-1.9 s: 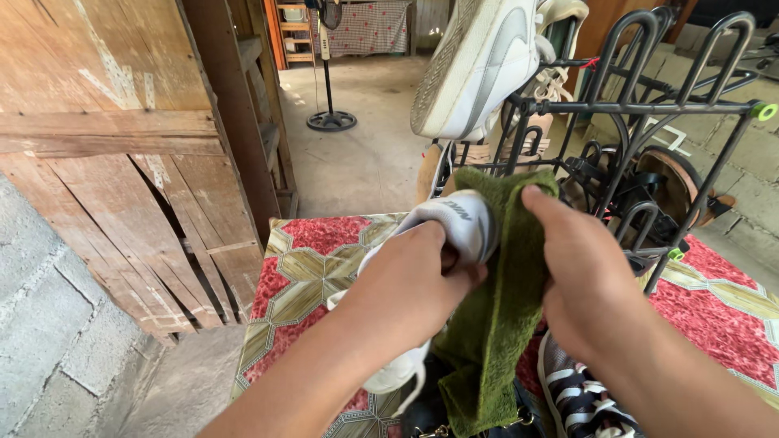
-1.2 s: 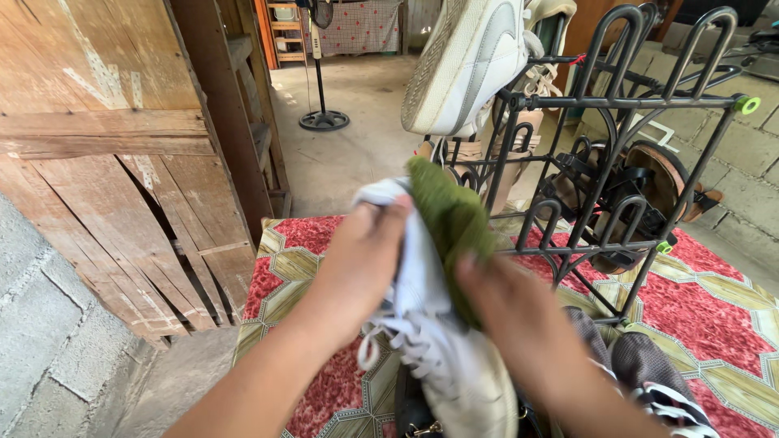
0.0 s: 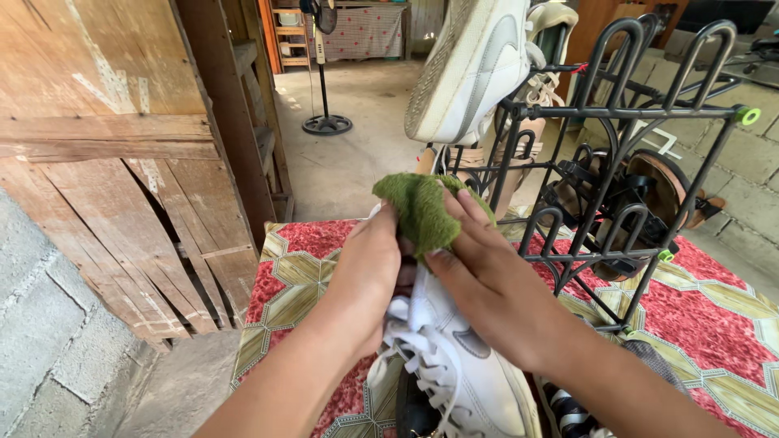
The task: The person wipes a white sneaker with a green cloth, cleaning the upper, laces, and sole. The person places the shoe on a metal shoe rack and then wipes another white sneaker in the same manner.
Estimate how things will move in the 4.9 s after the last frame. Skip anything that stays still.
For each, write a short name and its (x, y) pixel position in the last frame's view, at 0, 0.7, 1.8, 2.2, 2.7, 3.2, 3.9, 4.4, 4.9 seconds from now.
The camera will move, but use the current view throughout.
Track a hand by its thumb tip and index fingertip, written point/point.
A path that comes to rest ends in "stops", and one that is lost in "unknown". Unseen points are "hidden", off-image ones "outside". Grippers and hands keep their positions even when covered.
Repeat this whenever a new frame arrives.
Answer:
white Nike sneaker: (453, 341) (428, 329) (419, 284) (428, 307) (457, 310) (433, 289) (410, 301) (393, 291) (394, 292)
green cloth: (426, 213) (407, 223) (498, 298) (486, 298) (504, 272) (521, 246) (488, 278) (480, 297) (474, 295)
left hand: (382, 203)/(421, 217) (358, 195)/(399, 214) (303, 199)/(356, 210) (325, 212)/(358, 226) (426, 250)/(437, 282) (423, 263)/(426, 273) (468, 339)/(459, 308) (481, 380)/(455, 294) (493, 379)/(465, 290)
right hand: (436, 265)/(416, 223) (436, 304)/(418, 249) (532, 298)/(522, 299) (481, 348)/(466, 291) (525, 309)/(504, 286) (522, 219)/(517, 240) (472, 263)/(484, 308) (486, 271)/(495, 308) (485, 259)/(488, 306)

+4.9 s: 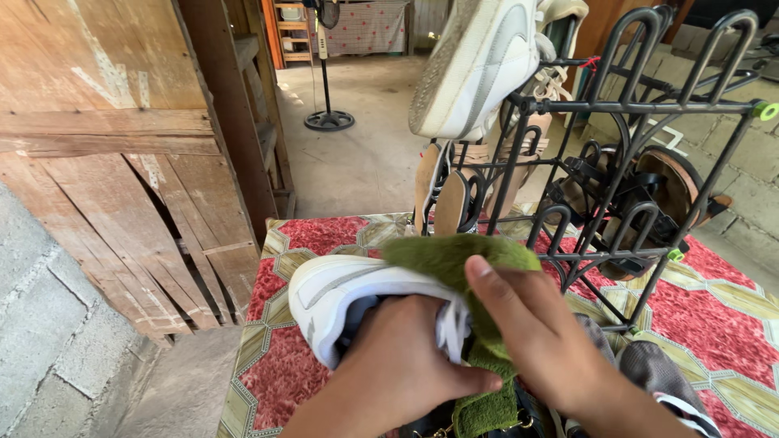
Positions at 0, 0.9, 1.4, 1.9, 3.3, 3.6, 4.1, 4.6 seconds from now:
white Nike sneaker: (396, 296) (391, 288) (395, 293) (407, 309) (407, 313) (397, 319) (389, 319) (384, 321)
green cloth: (477, 298) (476, 287) (478, 292) (486, 289) (461, 253) (440, 281) (430, 267) (446, 320)
left hand: (498, 387)/(468, 294) (497, 371)/(462, 290) (491, 363)/(454, 305) (419, 233)/(446, 267) (349, 243)/(380, 237) (331, 264)/(371, 248) (330, 248)/(366, 238) (402, 251)/(419, 257)
right hand: (489, 262)/(492, 310) (493, 239)/(487, 271) (488, 244)/(495, 274) (505, 240)/(510, 280) (449, 354)/(450, 310) (441, 347)/(436, 315) (414, 340)/(408, 315) (422, 304)/(439, 332)

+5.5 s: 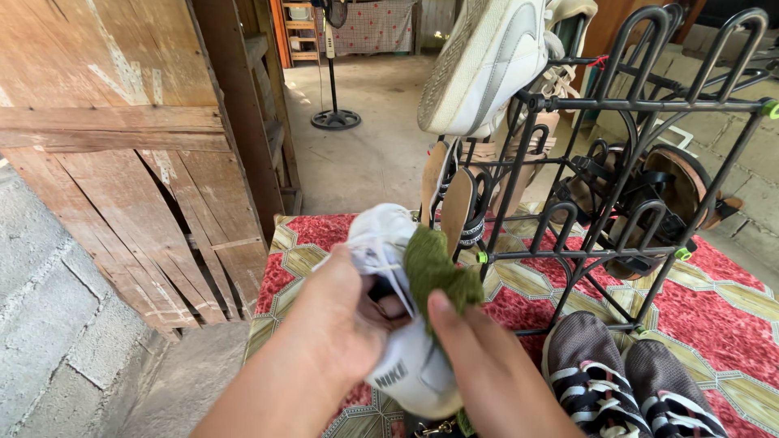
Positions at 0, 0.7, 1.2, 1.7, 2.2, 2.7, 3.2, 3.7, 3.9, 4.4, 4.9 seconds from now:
white Nike sneaker: (402, 310) (405, 316) (388, 310) (383, 286) (372, 284) (384, 287) (398, 277) (400, 298) (401, 303) (397, 295) (408, 294)
green cloth: (438, 277) (434, 246) (417, 248) (443, 305) (420, 267) (459, 302) (479, 290) (431, 224) (432, 224) (424, 221) (438, 237)
left hand: (347, 243)/(396, 246) (341, 245)/(383, 254) (336, 246)/(370, 245) (333, 246)/(350, 227) (336, 243)/(352, 224) (334, 236)/(356, 232) (425, 211)/(433, 233) (370, 185)/(430, 211) (362, 177)/(427, 201) (366, 172)/(433, 202) (377, 185)/(428, 220)
right hand: (439, 309)/(428, 310) (439, 266)/(434, 280) (424, 269)/(419, 297) (453, 374)/(442, 328) (416, 309)/(417, 297) (457, 264)/(459, 307) (473, 193)/(460, 240) (411, 233)/(434, 261) (410, 244)/(436, 271) (412, 238)/(419, 236) (416, 225)/(439, 258)

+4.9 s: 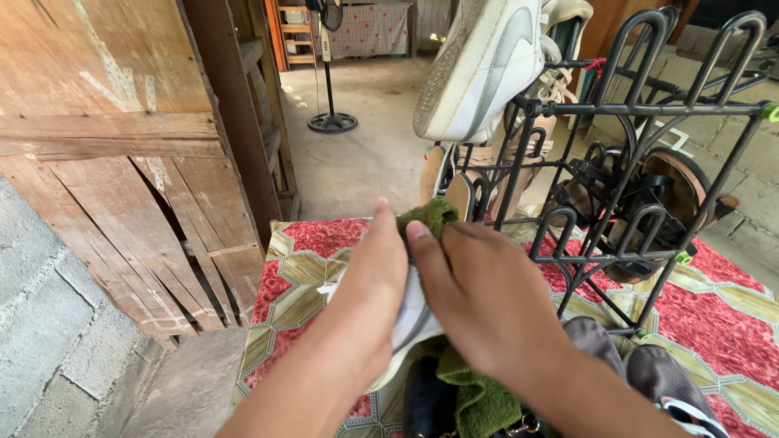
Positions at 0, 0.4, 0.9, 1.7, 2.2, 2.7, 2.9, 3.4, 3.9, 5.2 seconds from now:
white Nike sneaker: (408, 307) (409, 306) (410, 292) (395, 311) (408, 308) (410, 288) (420, 311) (418, 320) (419, 324) (414, 314)
green cloth: (438, 249) (441, 249) (473, 297) (419, 220) (448, 248) (469, 276) (437, 208) (433, 206) (430, 206) (477, 290)
left hand: (376, 196)/(428, 231) (389, 193)/(419, 224) (399, 203)/(429, 234) (368, 195)/(424, 212) (402, 196)/(435, 219) (419, 180)/(436, 214) (391, 168)/(422, 213) (396, 172)/(432, 222) (396, 175)/(430, 220) (422, 177)/(438, 230)
right hand: (415, 238)/(439, 271) (435, 258)/(446, 265) (455, 237)/(481, 279) (404, 242)/(432, 270) (443, 238)/(448, 245) (464, 186)/(450, 198) (420, 223)/(438, 248) (433, 224)/(445, 252) (430, 230)/(441, 247) (485, 179)/(452, 208)

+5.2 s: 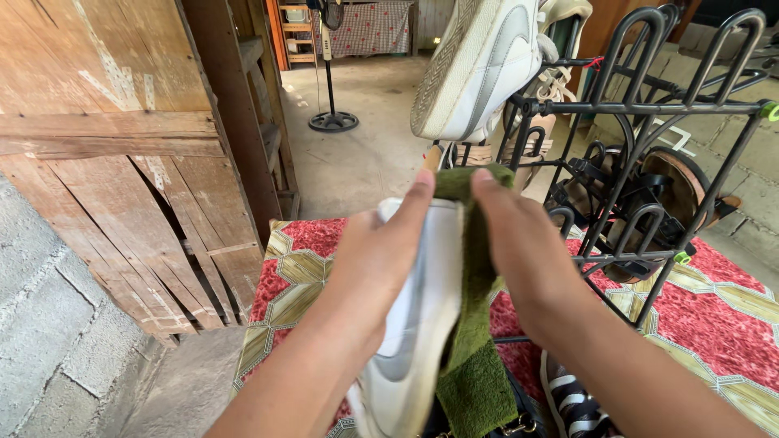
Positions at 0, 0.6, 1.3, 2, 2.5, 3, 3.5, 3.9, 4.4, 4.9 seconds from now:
white Nike sneaker: (411, 316) (389, 305) (396, 308) (411, 312) (451, 321) (462, 324) (449, 316) (453, 304) (443, 295) (458, 301)
green cloth: (475, 292) (437, 278) (451, 281) (403, 309) (445, 321) (468, 337) (481, 253) (429, 316) (449, 298) (408, 291)
left hand: (420, 178)/(436, 231) (300, 231)/(340, 217) (300, 245)/(337, 225) (308, 264)/(354, 243) (333, 257)/(358, 281) (406, 371)/(404, 257) (411, 361)/(390, 265) (427, 348)/(405, 267) (420, 355)/(403, 255) (447, 357)/(429, 271)
right hand: (484, 179)/(451, 208) (429, 307)/(444, 319) (456, 298)/(461, 317) (419, 360)/(434, 223) (471, 345)/(450, 246) (499, 365)/(449, 261) (498, 261)/(475, 222) (451, 361)/(438, 247) (460, 361)/(445, 239) (434, 319)/(426, 267)

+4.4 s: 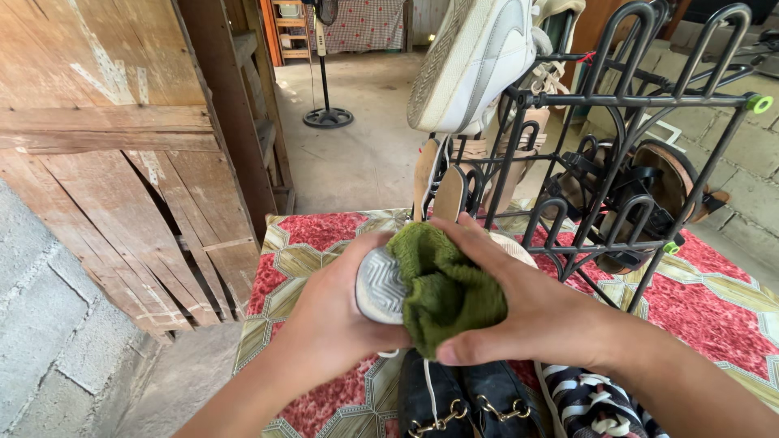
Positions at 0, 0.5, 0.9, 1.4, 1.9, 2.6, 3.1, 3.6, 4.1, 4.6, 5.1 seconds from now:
white Nike sneaker: (438, 282) (453, 288) (454, 292) (458, 280) (432, 286) (437, 281) (442, 283) (438, 281) (433, 281) (436, 331) (427, 339)
green cloth: (444, 286) (404, 279) (420, 276) (422, 285) (461, 292) (478, 278) (495, 283) (497, 280) (523, 260) (506, 251) (449, 245)
left hand: (416, 341)/(399, 244) (443, 341)/(425, 259) (438, 343)/(419, 255) (438, 332)/(412, 251) (422, 340)/(395, 250) (426, 332)/(390, 245) (424, 339)/(388, 252) (414, 338)/(378, 250) (407, 335)/(369, 250) (417, 301)/(428, 302) (450, 318)/(432, 299)
right hand: (455, 347)/(440, 229) (429, 306)/(421, 255) (448, 307)/(439, 253) (440, 307)/(428, 258) (460, 277)/(449, 210) (491, 266)/(478, 217) (504, 263)/(491, 217) (521, 256)/(512, 213) (523, 222)/(513, 217) (503, 233)/(489, 217) (453, 278)/(448, 210)

